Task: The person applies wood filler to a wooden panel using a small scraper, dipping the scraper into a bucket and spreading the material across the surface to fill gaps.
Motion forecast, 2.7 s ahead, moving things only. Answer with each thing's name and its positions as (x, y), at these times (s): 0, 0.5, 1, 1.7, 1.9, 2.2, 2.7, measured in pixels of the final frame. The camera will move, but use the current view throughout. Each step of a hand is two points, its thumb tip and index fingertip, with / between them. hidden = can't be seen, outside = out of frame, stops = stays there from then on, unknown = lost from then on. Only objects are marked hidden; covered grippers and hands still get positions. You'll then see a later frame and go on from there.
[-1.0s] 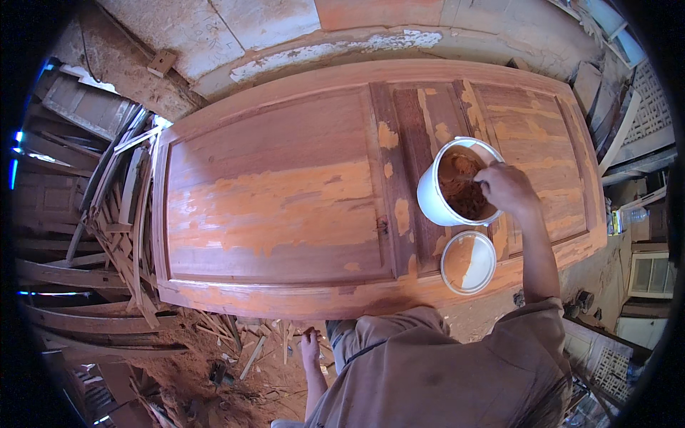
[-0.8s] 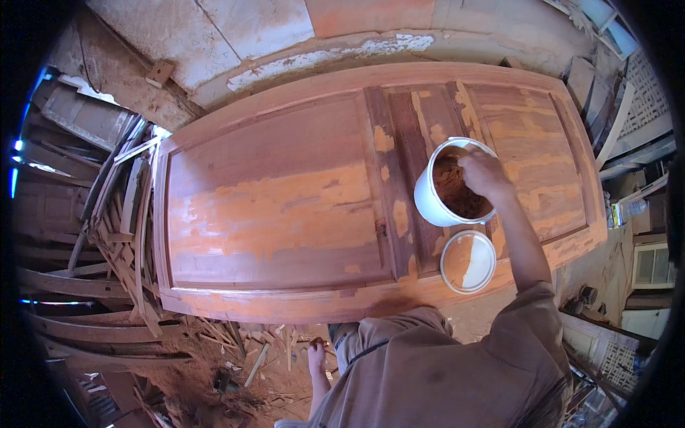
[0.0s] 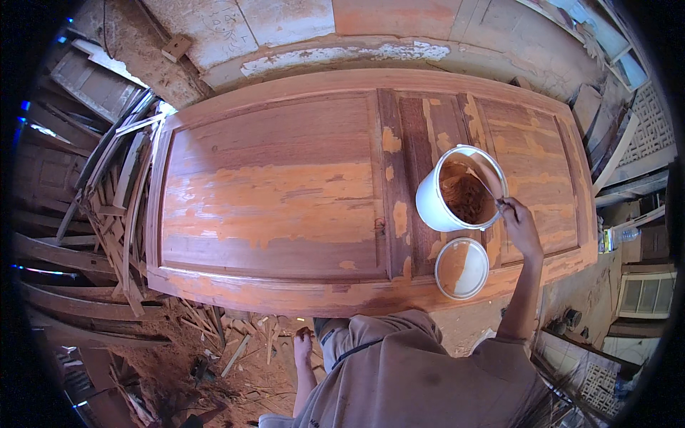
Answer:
metal putty scraper with handle: (493, 195) (492, 208) (479, 206) (504, 212) (490, 219) (498, 216) (451, 232)
left hand: (306, 330)/(307, 329) (305, 330)/(306, 328) (305, 331)/(306, 329) (310, 326)/(311, 323) (310, 337)/(310, 336) (297, 347)/(297, 345) (221, 324)/(230, 323)
right hand: (501, 210)/(499, 205) (489, 228)/(499, 216) (492, 220)/(481, 205) (499, 220)/(504, 211) (486, 224)/(492, 213) (501, 217)/(502, 206) (462, 232)/(455, 217)

